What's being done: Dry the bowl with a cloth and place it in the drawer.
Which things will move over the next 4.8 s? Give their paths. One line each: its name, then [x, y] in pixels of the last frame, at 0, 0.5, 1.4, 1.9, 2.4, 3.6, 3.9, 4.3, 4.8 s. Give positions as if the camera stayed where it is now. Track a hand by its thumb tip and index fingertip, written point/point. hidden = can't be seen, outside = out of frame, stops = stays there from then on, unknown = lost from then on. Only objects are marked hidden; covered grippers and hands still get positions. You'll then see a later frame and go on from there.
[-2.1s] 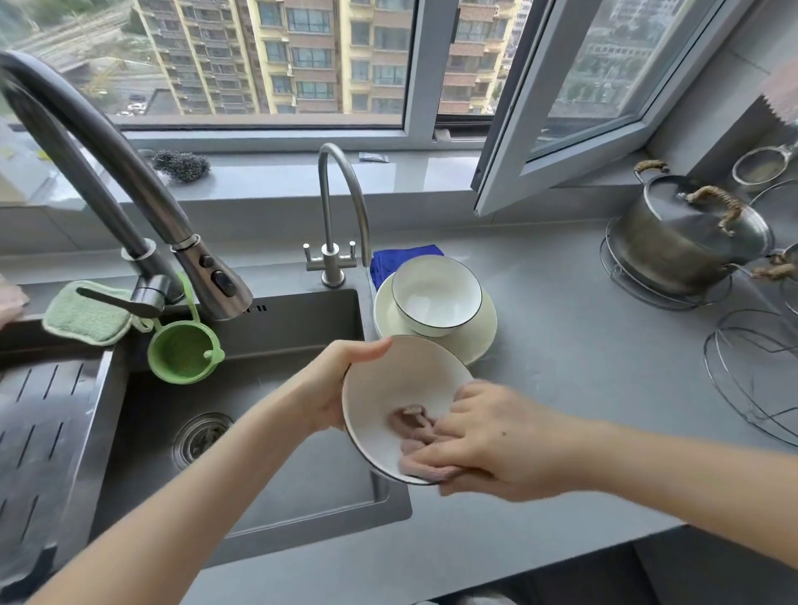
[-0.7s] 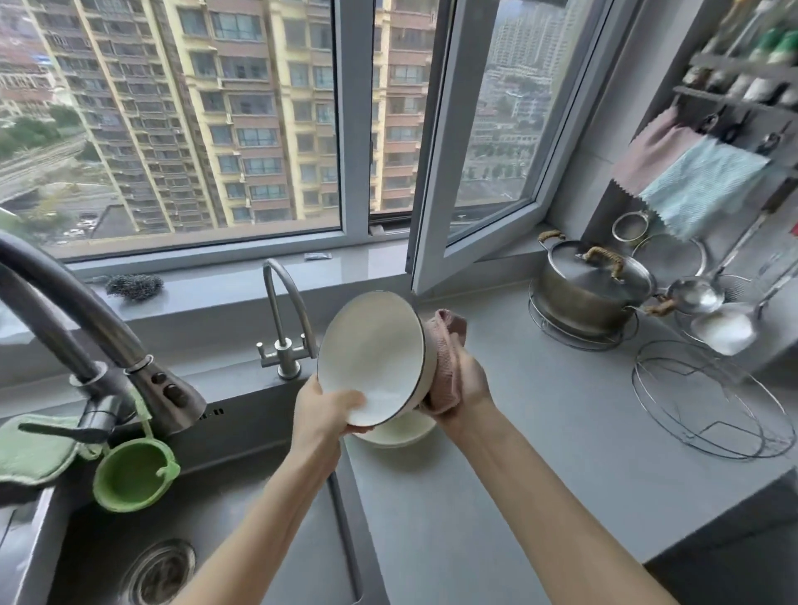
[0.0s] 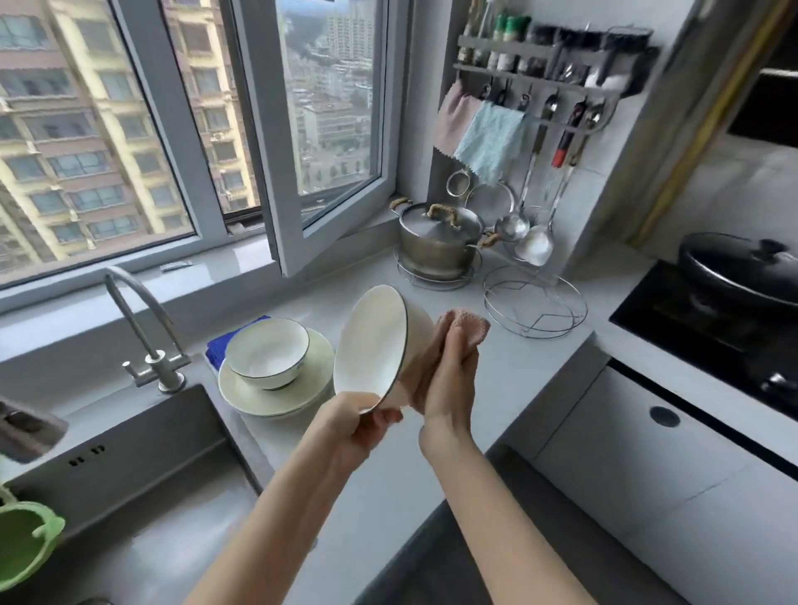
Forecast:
white bowl with dark rim: [380, 349] outside outside outside outside outside hidden hidden hidden
pink drying cloth: [451, 349] outside hidden outside outside outside outside outside outside
left hand: [377, 414]/[388, 401] [724, 518]/[735, 509] outside outside outside outside outside outside [136, 598]/[146, 560]
right hand: [459, 321]/[442, 324] outside outside outside outside outside outside outside outside

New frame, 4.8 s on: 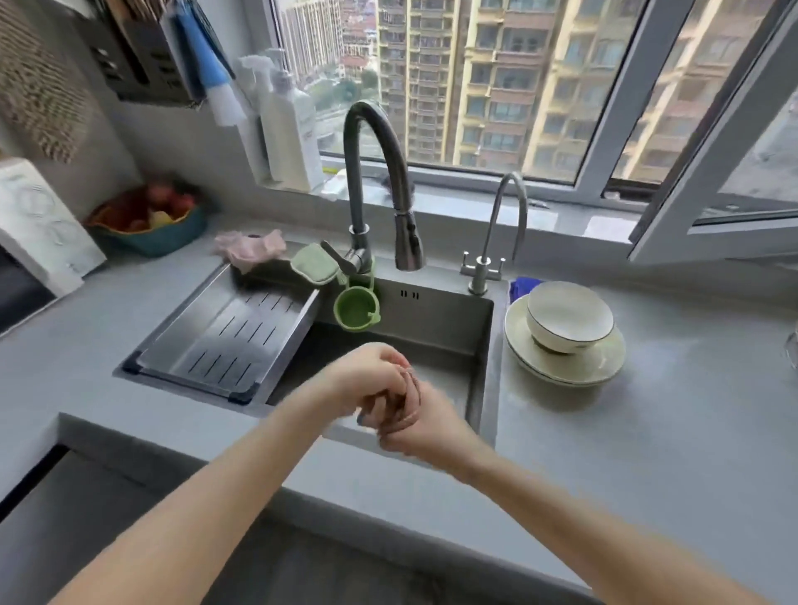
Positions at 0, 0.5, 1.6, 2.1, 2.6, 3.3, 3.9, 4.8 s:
white bowl with dark rim: [569, 316] [569, 316] [569, 316] [569, 316] [569, 316] [568, 313] [471, 333] [396, 346]
pink drying cloth: [397, 404] hidden [391, 343] [406, 339] [462, 337] [664, 331] [601, 316] [402, 319]
left hand: [398, 388]/[413, 373] [383, 292]/[440, 292] [411, 324]/[396, 325] [426, 312]/[426, 332] [427, 321]/[442, 318] [537, 329]/[538, 325] [463, 316]/[455, 312] [401, 288]/[407, 324]

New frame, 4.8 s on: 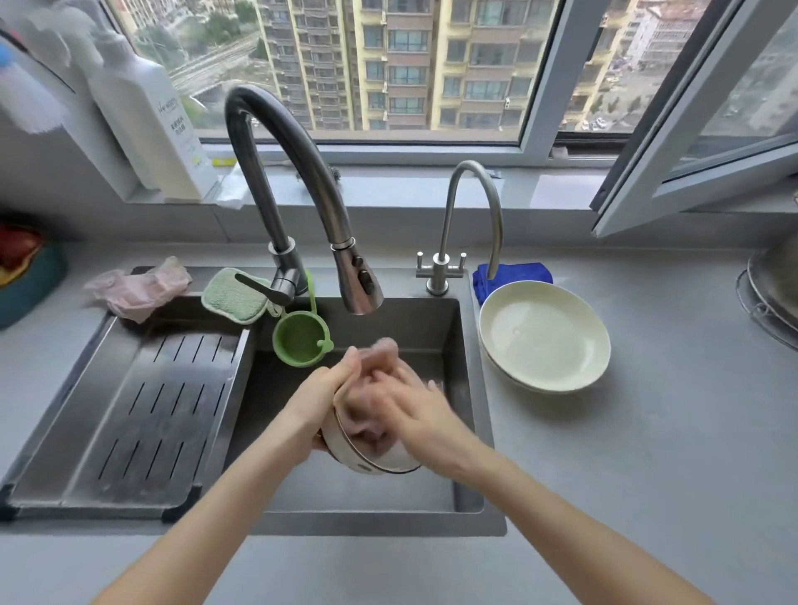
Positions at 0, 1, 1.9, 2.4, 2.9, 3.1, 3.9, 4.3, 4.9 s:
white bowl with dark rim: [372, 422] [367, 396] [460, 349] [477, 407] [475, 331] [493, 351] [491, 354] [511, 431] outside
pink drying cloth: [374, 393] [466, 378] [517, 366] [525, 352] [530, 344] [545, 376] [551, 397] [503, 417] outside
left hand: [362, 344]/[377, 379] [339, 362]/[361, 378] [420, 350]/[432, 333] [464, 373]/[500, 370] [450, 350]/[448, 330] [469, 372]/[464, 331] [465, 302]/[491, 311] [521, 361]/[533, 391] outside
right hand: [368, 394]/[349, 384] [465, 348]/[464, 365] [511, 360]/[532, 332] [533, 374]/[508, 339] [520, 328]/[493, 325] [508, 398]/[504, 370] [521, 378]/[534, 382] [450, 417]/[446, 385] outside

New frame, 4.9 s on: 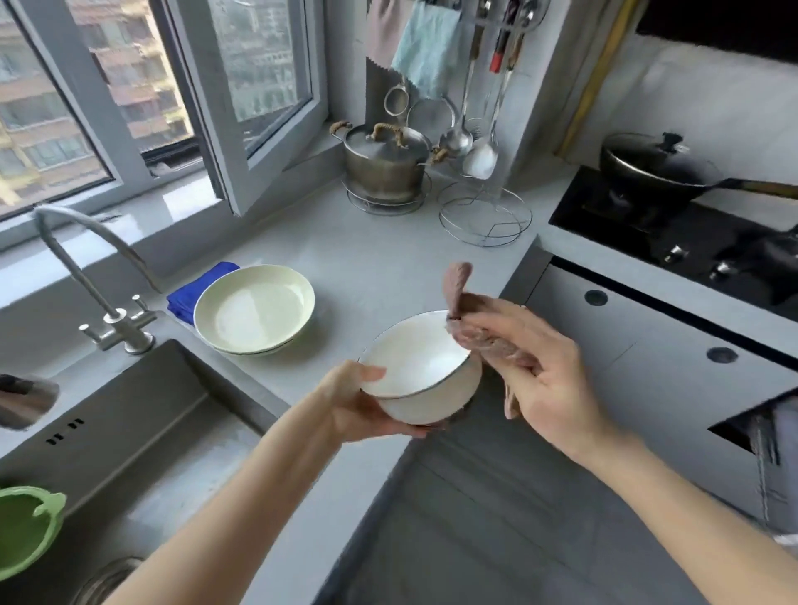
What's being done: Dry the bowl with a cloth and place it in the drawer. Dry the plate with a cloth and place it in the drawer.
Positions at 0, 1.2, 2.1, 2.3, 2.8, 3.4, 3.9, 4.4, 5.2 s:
white bowl with dark rim: [421, 369] outside outside outside outside outside outside outside hidden
pink drying cloth: [480, 334] outside outside outside outside outside outside outside [508, 332]
left hand: [403, 381]/[422, 368] outside outside outside outside outside outside outside [435, 381]/[429, 388]
right hand: [478, 344]/[455, 312] outside outside outside outside outside outside outside [510, 326]/[483, 296]

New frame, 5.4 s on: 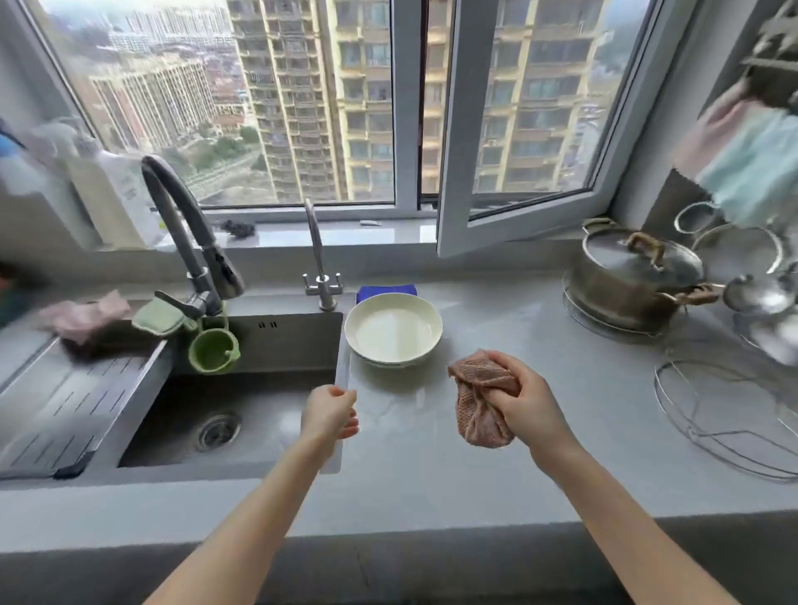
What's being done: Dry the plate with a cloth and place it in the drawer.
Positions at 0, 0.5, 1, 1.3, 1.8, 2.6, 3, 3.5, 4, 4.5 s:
cream plate: [393, 328] [394, 333] [389, 319] [378, 312] [382, 329] [404, 296] [395, 293] [409, 359] [414, 341] [422, 376]
pink drying cloth: [483, 398] [460, 326] [461, 319] [462, 308] [406, 293] [439, 268] [460, 315] [463, 319] [360, 349] [432, 289]
left hand: [351, 395]/[353, 400] [365, 344]/[353, 355] [350, 323]/[356, 315] [359, 290]/[348, 288] [358, 273]/[362, 275] [385, 231]/[394, 235] [349, 261]/[362, 255] [372, 285]/[387, 305] [364, 277]/[374, 308] [417, 277]/[429, 294]
right hand: [486, 391]/[479, 359] [463, 324]/[453, 299] [463, 313]/[459, 294] [463, 299]/[461, 280] [411, 294]/[410, 259] [434, 277]/[433, 233] [441, 307]/[442, 294] [460, 336]/[450, 310] [359, 355]/[352, 329] [441, 312]/[416, 278]

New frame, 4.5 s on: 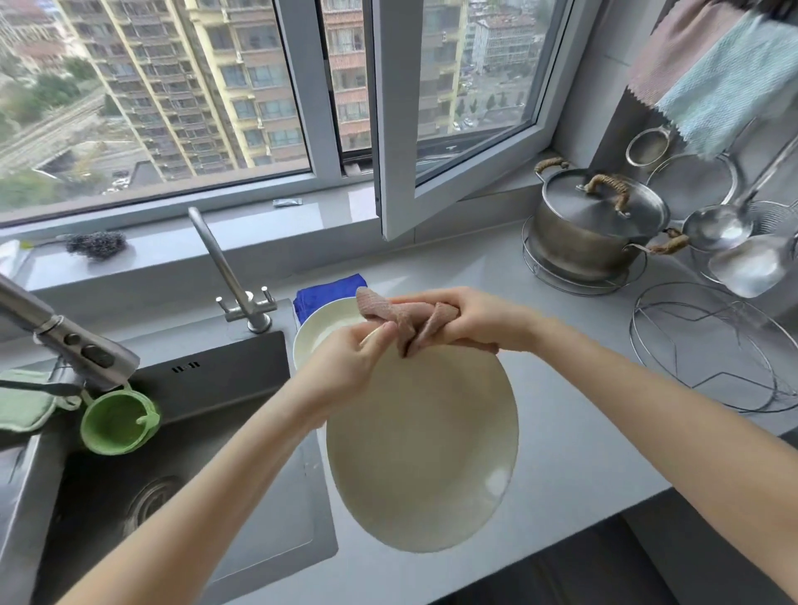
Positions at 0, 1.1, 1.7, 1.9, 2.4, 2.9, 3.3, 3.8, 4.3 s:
cream plate: [421, 437] [423, 459] [676, 491] outside hidden hidden hidden hidden hidden
pink drying cloth: [409, 319] [489, 359] outside outside hidden hidden hidden hidden hidden
left hand: [392, 316]/[410, 332] [414, 334]/[418, 339] [546, 433]/[565, 440] [712, 516]/[716, 529] unknown
right hand: [426, 347]/[386, 309] [497, 418]/[456, 380] [769, 570]/[738, 542] outside unknown

